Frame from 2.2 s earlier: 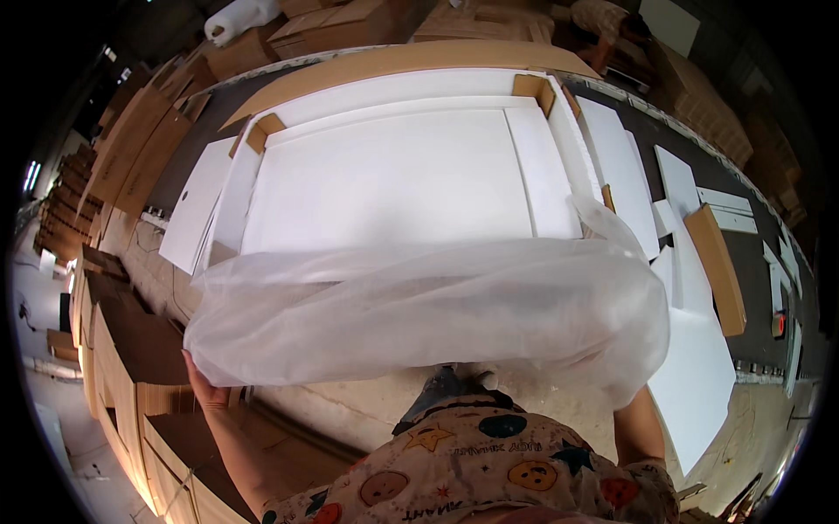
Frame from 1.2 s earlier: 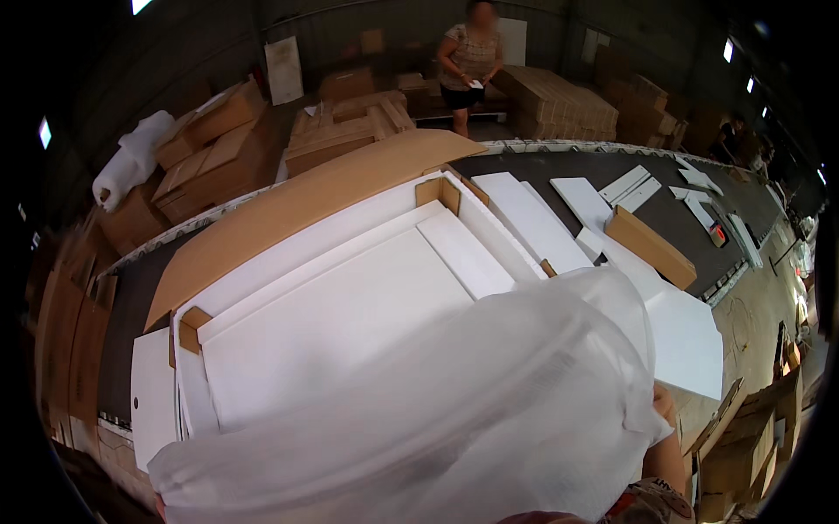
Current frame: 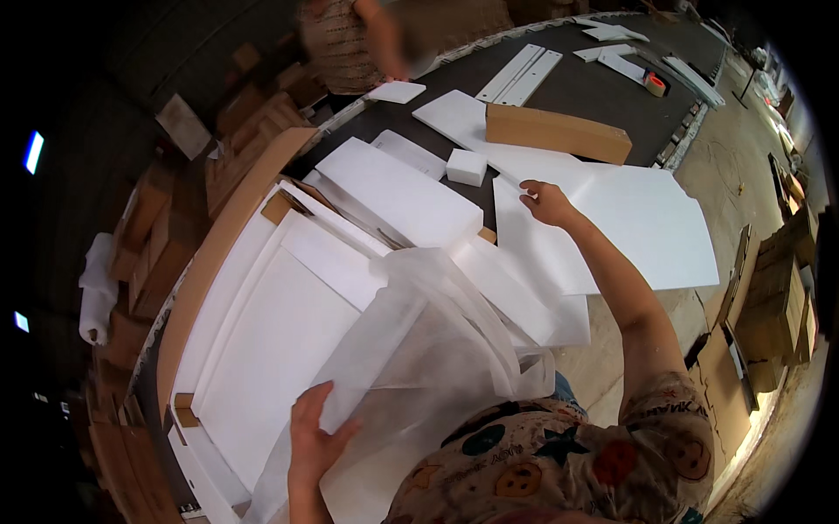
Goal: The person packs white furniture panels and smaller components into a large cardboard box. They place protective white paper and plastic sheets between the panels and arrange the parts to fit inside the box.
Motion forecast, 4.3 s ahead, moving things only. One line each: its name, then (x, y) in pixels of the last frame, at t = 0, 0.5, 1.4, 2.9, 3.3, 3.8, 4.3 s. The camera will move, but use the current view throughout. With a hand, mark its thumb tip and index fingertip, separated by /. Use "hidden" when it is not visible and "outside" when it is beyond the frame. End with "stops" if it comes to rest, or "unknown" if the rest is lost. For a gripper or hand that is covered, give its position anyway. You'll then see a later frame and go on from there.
small flat white foam piece: (396, 92) (435, 131) (562, 190) hidden (526, 303) (526, 303) hidden
large white foam board with notched corners: (623, 233) (623, 233) (623, 233) (623, 233) (627, 219) (654, 241) (691, 258)
left hand: (349, 417)/(325, 390) (368, 413)/(347, 381) (378, 398)/(351, 378) (550, 270)/(551, 258) (560, 230)/(563, 215) (560, 237)/(558, 215) (553, 242)/(545, 240)
right hand: (520, 197)/(520, 185) (436, 130)/(443, 133) (567, 196)/(576, 183) (677, 263)/(674, 282) (655, 276)/(646, 280) (711, 293)/(705, 293) (756, 320)/(751, 318)

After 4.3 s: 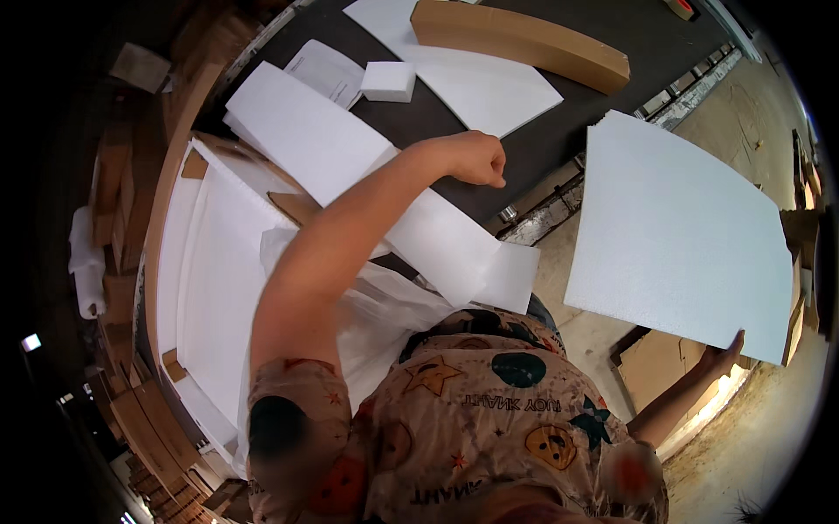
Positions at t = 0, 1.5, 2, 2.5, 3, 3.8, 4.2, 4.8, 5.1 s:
translucent white wrapping sheet: (374, 321) (374, 321) (374, 321) (374, 321) (374, 321) (374, 321) (374, 321) (374, 321) (318, 312)
large white foam board with notched corners: (688, 236) (175, 283) (213, 338) (230, 317) (227, 320) (236, 313) (229, 325) (217, 334) (217, 334)
left hand: (499, 182)/(490, 176) (191, 400)/(195, 385) (238, 417)/(237, 413) (240, 409)/(233, 408) (230, 387)/(212, 379) (234, 352)/(210, 336) (229, 357)/(212, 342) (271, 459)/(280, 443) (278, 431)/(280, 427)
right hand: (742, 332)/(739, 322) (313, 38)/(322, 37) (251, 252)/(259, 219) (285, 265)/(293, 236) (296, 286)/(302, 256) (268, 274)/(253, 238) (269, 266)/(259, 228) (384, 263)/(387, 250) (418, 387)/(400, 354)

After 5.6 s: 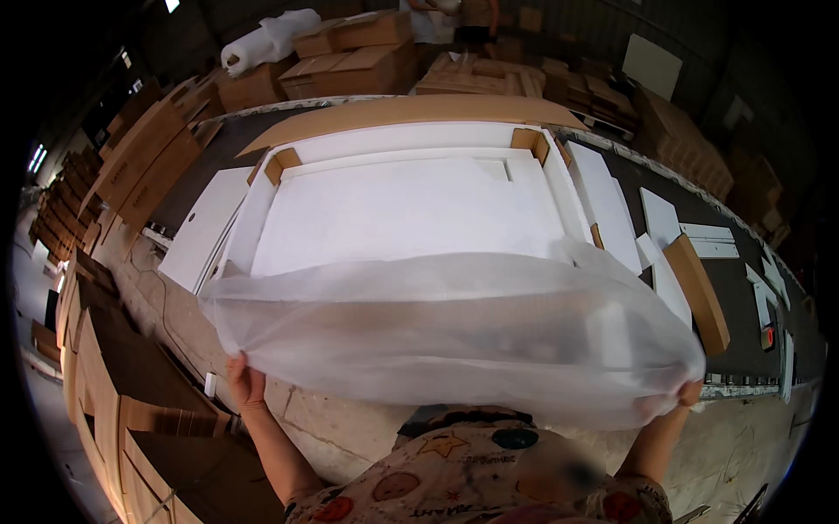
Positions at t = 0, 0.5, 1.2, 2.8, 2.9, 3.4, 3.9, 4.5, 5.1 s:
translucent white wrapping sheet: (452, 334) (442, 328) (420, 167) (392, 164) (397, 168) (416, 187) (415, 193) (401, 186) (401, 186)
left hand: (239, 352)/(242, 334) (305, 362)/(309, 353) (170, 149)/(182, 146) (286, 151)/(288, 147) (341, 180)/(340, 155) (370, 156)/(366, 131) unknown
right hand: (684, 382)/(666, 347) (616, 374)/(601, 359) (597, 41)/(588, 50) (478, 128)/(485, 129) (464, 147)/(466, 135) (536, 133)/(539, 127) (515, 173)/(511, 159) (471, 216)/(464, 197) (554, 239)/(557, 215)

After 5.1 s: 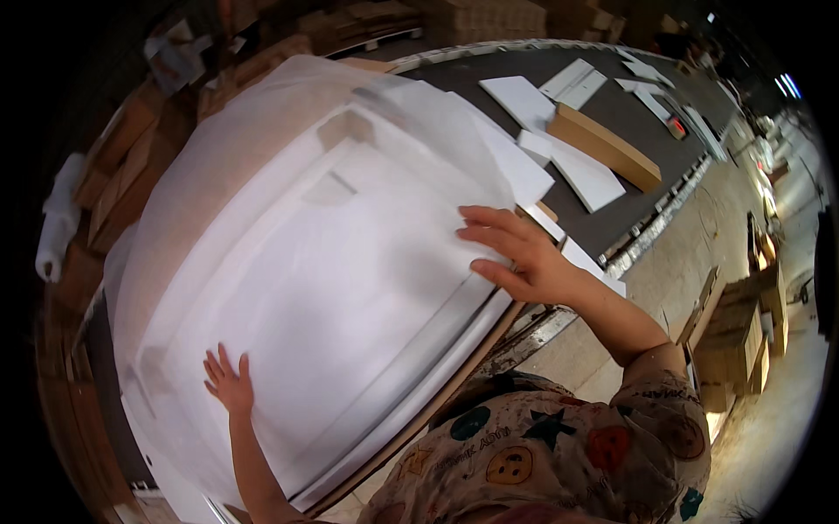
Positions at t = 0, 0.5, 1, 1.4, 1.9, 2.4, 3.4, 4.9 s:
white panel with round hole and metal rail: (168, 478) (168, 478) (168, 478) (168, 478) (168, 478) (168, 478) (173, 487) (228, 484)
thin white foam strip with bent end: (587, 266) (587, 266) (562, 269) (562, 261) (570, 259) stops
left hand: (245, 358)/(220, 345) (298, 332)/(285, 316) (550, 369)/(545, 370) (535, 406)/(528, 403) (472, 490)/(466, 485) outside outside outside/(193, 521)
right hand: (478, 268)/(464, 239) (631, 254)/(632, 248) (614, 314)/(602, 304) (597, 295)/(590, 293) (565, 349)/(557, 357) outside (152, 397)/(157, 385) (383, 300)/(417, 285)

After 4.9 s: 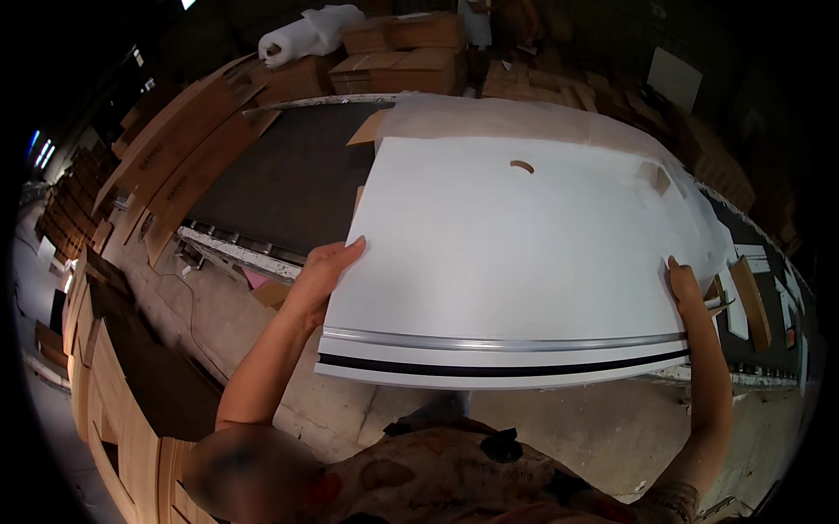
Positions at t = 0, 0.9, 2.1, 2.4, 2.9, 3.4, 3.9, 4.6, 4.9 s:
white panel with round hole and metal rail: (511, 255) (530, 251) (553, 242) stops
long narrow brown cardboard box: (751, 301) (751, 301) (751, 301) (751, 301) (751, 301) (751, 301) (748, 301) (767, 293) (776, 301)
left hand: (363, 237)/(373, 254) (462, 250)/(447, 246) (586, 290)/(595, 261) (573, 283)/(582, 256) (595, 291)/(587, 255) (609, 289)/(600, 257) stops
right hand: (670, 255)/(672, 270) (633, 244)/(629, 256) (711, 403)/(704, 406) (725, 387)/(721, 391) (747, 330)/(745, 332) (750, 315)/(763, 296) (747, 315)/(756, 300) (763, 308)/(774, 305) (778, 305)/(778, 305)

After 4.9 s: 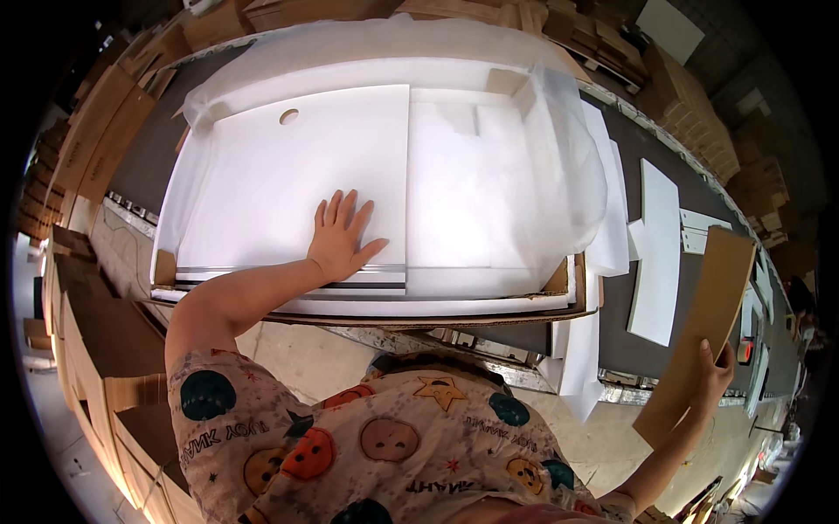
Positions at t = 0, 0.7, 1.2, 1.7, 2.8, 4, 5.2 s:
long narrow brown cardboard box: (701, 334) (584, 206) (513, 159) (491, 159) (499, 165) (512, 168) (514, 166)
left hand: (379, 243)/(366, 204) (389, 255)/(387, 214) (391, 260)/(392, 221) (386, 259)/(387, 219) (383, 259)/(385, 220) (383, 260)/(385, 221) (410, 201)/(413, 171)
right hand: (707, 339)/(712, 335) (643, 180)/(629, 175) (525, 122)/(541, 124) (491, 173)/(516, 145) (469, 210)/(482, 163) (499, 188)/(520, 156) (492, 191)/(520, 152)

